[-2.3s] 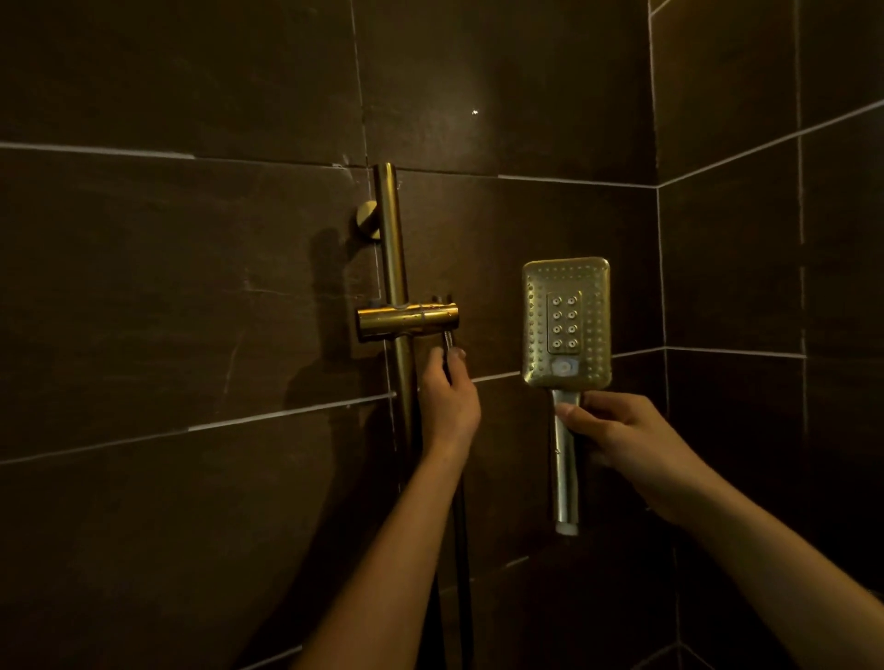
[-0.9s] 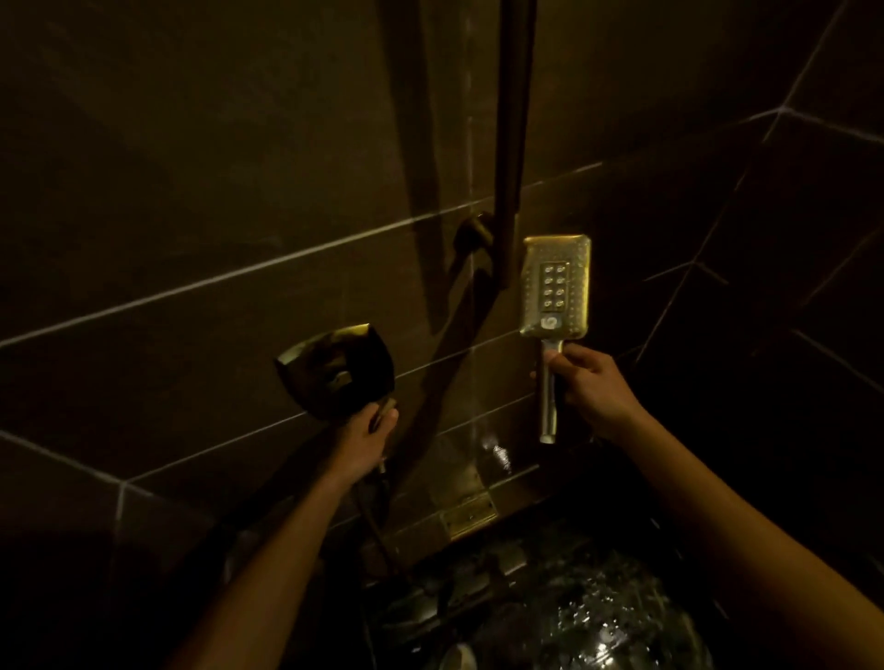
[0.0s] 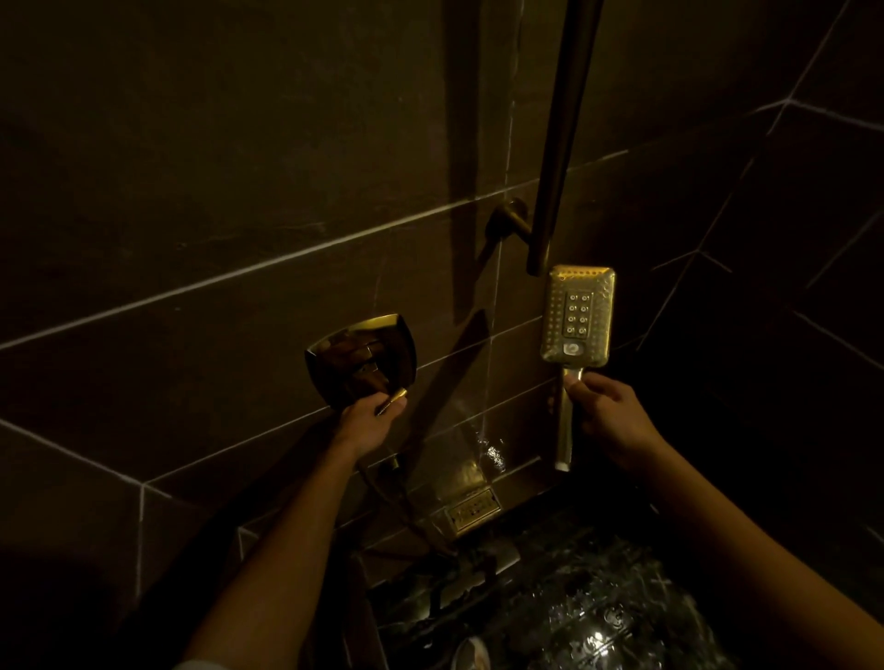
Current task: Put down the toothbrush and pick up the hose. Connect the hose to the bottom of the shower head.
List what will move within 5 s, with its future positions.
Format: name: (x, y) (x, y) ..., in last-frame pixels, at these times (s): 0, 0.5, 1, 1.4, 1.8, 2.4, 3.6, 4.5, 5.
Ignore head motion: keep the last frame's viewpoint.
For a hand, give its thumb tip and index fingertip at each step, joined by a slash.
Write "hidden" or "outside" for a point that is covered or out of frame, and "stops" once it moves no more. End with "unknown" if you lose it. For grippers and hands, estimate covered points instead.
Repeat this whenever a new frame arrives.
rectangular metal shower head: (573, 345) (583, 362) (632, 389) (664, 381) (671, 384) (667, 374) (676, 314) (688, 288) (692, 291)
flexible metal shower hose: (387, 500) (411, 522) (529, 533) (586, 504) (573, 489) (587, 493) (593, 419) (617, 410) (622, 404)
left hand: (403, 399)/(400, 417) (452, 429)/(446, 449) (599, 406)/(583, 414) (641, 398)/(619, 400) (639, 364)/(615, 364) (657, 356)/(630, 360) (672, 306)/(650, 316) (702, 307)/(680, 309) (694, 287)/(668, 291)
right hand: (571, 377)/(556, 381) (581, 395)/(568, 408) (630, 413)/(619, 417) (664, 406)/(649, 416) (677, 413)/(657, 423) (664, 409)/(644, 422) (679, 340)/(659, 361) (683, 321)/(667, 336) (683, 320)/(663, 335)

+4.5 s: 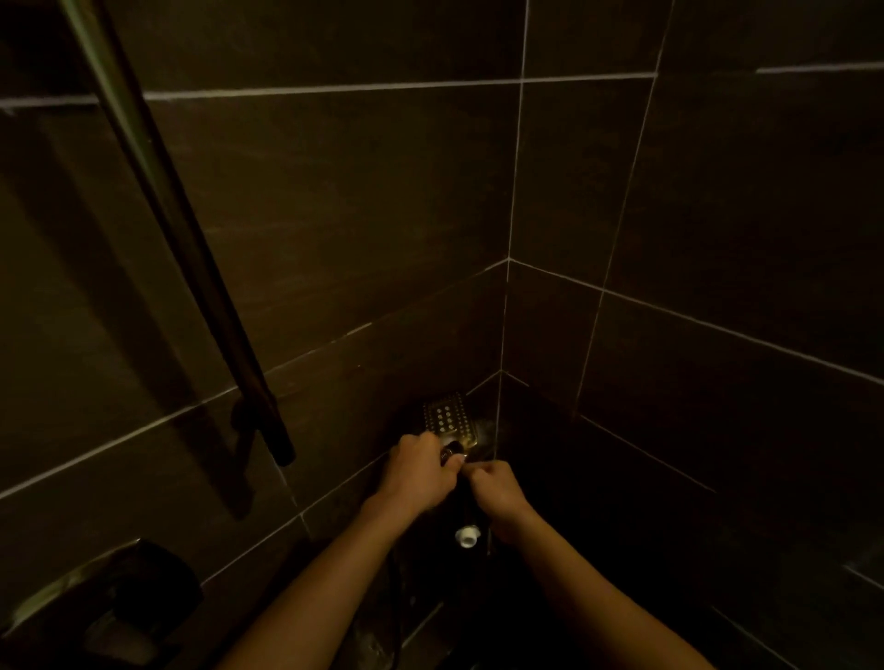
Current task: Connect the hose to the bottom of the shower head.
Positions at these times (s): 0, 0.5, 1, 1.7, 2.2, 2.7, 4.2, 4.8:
rectangular metal shower head: (454, 434) (458, 436) (455, 445) (453, 445) (461, 425) (465, 422) (465, 422) (422, 361)
flexible metal shower hose: (396, 594) (404, 583) (394, 569) (384, 577) (378, 597) (399, 597) (380, 581) outside
left hand: (459, 455)/(445, 460) (452, 436)/(435, 442) (450, 422)/(435, 431) (427, 429)/(413, 441) (426, 438)/(412, 449) (464, 435)/(447, 445) (433, 432)/(419, 451) (301, 537)/(296, 545)
right hand: (456, 468)/(446, 486) (453, 468)/(445, 484) (453, 475)/(443, 489) (462, 476)/(447, 484) (465, 450)/(451, 460) (464, 451)/(450, 461) (472, 455)/(459, 471) (426, 393)/(409, 390)

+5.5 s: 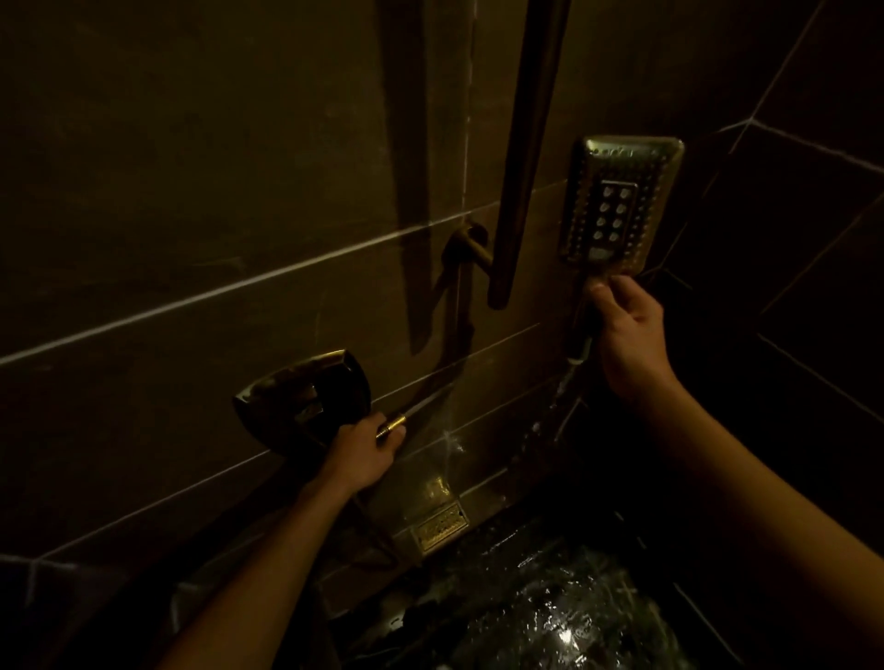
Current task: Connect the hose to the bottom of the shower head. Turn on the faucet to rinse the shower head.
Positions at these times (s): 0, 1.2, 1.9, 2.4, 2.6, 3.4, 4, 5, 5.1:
rectangular metal shower head: (605, 246) (651, 243) (760, 195) (864, 184) outside outside outside outside outside
flexible metal shower hose: (370, 525) (370, 535) (572, 562) (684, 561) (674, 552) (792, 565) (794, 589) (791, 596) (785, 600)
metal faucet lever: (322, 426) (320, 436) (338, 447) stops
left hand: (401, 429)/(392, 439) (395, 430)/(392, 440) (628, 398)/(623, 419) (813, 386)/(803, 426) (806, 377)/(823, 380) (878, 410)/outside (870, 426)/(880, 427) (873, 431)/(875, 426) (868, 436)/(871, 434)
right hand: (594, 281)/(577, 274) (637, 286)/(614, 281) (755, 248)/(722, 239) (866, 234)/(819, 234) outside/(883, 182) outside outside outside outside

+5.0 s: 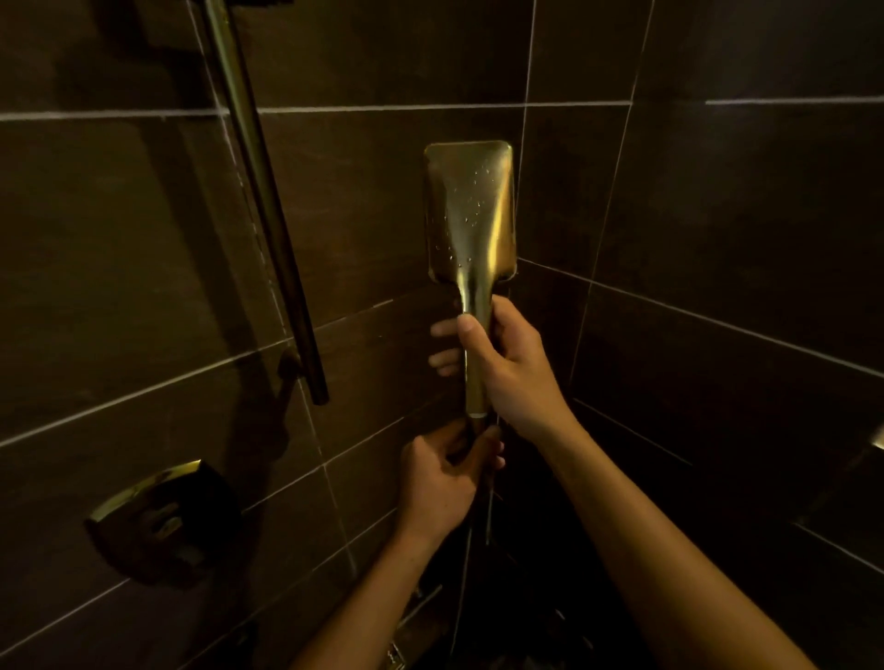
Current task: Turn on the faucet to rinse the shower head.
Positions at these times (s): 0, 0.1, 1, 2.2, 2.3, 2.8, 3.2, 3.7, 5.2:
rectangular metal shower head: (474, 265) (482, 266) (495, 255) (450, 260) (443, 263) (439, 267) (439, 259) (455, 259) (473, 265)
flexible metal shower hose: (466, 560) (465, 564) (466, 560) (462, 573) (460, 573) (445, 569) (444, 560) (435, 571) (434, 580)
left hand: (495, 434)/(499, 431) (496, 438)/(500, 437) (494, 425)/(499, 429) (491, 428)/(496, 435) (487, 429)/(490, 438) (474, 434)/(474, 436) (467, 429)/(468, 433) (463, 428)/(468, 433) (467, 435)/(472, 427)
right hand: (464, 319)/(455, 302) (459, 324)/(461, 306) (468, 309)/(458, 306) (469, 311)/(447, 317) (459, 313)/(442, 319) (427, 317)/(442, 314) (457, 294)/(427, 298) (449, 306)/(421, 303) (452, 336)/(471, 329)

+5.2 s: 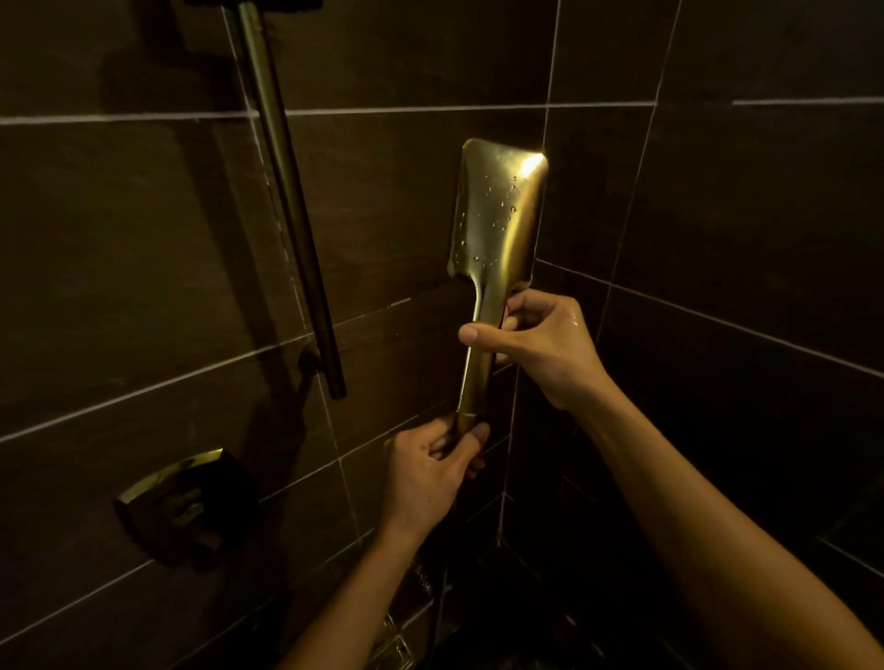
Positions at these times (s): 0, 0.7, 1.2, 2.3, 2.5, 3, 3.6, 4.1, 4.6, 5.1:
rectangular metal shower head: (490, 265) (479, 261) (478, 265) (468, 272) (462, 273) (473, 270) (502, 286) (479, 289) (441, 310) (386, 364)
flexible metal shower hose: (445, 573) (449, 558) (448, 575) (451, 578) (448, 579) (459, 560) (486, 552) (480, 565) (426, 570) (380, 581)
left hand: (480, 433)/(485, 425) (468, 424)/(473, 428) (475, 432)/(478, 435) (475, 429)/(478, 435) (474, 427)/(478, 435) (477, 433)/(482, 438) (509, 460)/(517, 462) (542, 476)/(506, 494) (481, 451)/(471, 440) (385, 486)/(382, 471)
right hand: (468, 334)/(487, 328) (472, 327)/(451, 316) (448, 337)/(455, 323) (458, 318)/(454, 335) (454, 337)/(449, 328) (469, 334)/(444, 335) (469, 323)/(476, 348) (438, 333)/(480, 353) (410, 339)/(429, 361) (388, 397)/(384, 395)

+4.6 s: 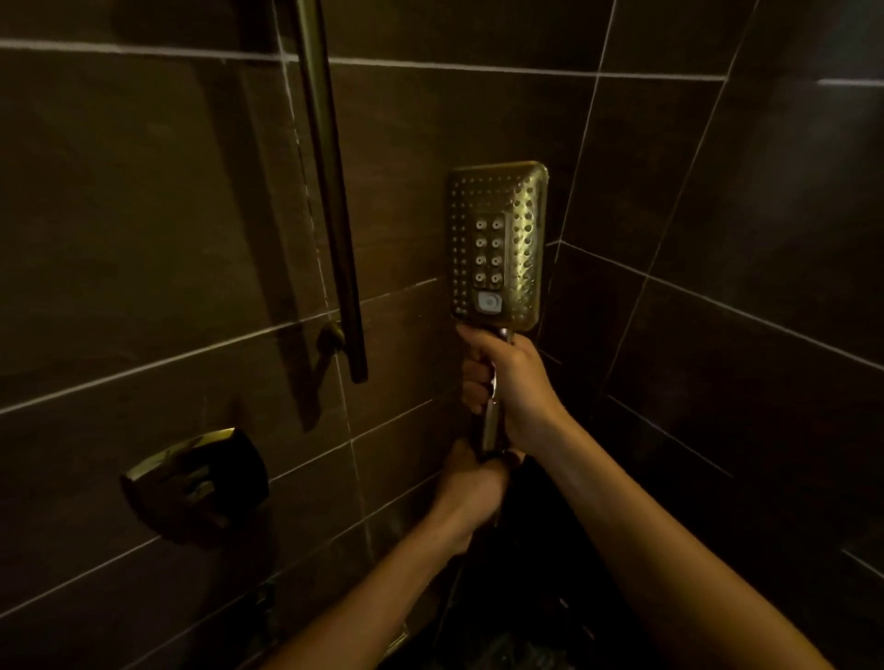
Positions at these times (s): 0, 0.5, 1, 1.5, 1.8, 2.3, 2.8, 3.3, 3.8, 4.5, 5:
rectangular metal shower head: (493, 298) (419, 351) (469, 421) (486, 448) (498, 449) (521, 451) (532, 439) (546, 417) (534, 423) (523, 429) (524, 396)
flexible metal shower hose: (459, 573) (409, 583) (423, 603) (393, 666) outside (440, 645) (486, 653) outside (505, 608) (537, 615) (442, 622)
left hand: (519, 451)/(508, 437) (414, 481)/(409, 463) (224, 527)/(220, 523) (229, 536)/(222, 523) (227, 540)/(222, 521) (235, 539)/(226, 521) (244, 524)/(233, 514) (246, 523)/(236, 516) (241, 523)/(230, 515) (241, 524)/(232, 518) (249, 511)/(238, 510)
right hand: (456, 327)/(477, 354) (421, 387)/(415, 384) (465, 456)/(475, 436) (478, 483)/(491, 466) (491, 484)/(500, 469) (512, 485)/(519, 470) (526, 473)/(534, 458) (536, 452)/(546, 438) (537, 460)/(548, 445) (530, 463)/(539, 452) (520, 430)/(527, 412)

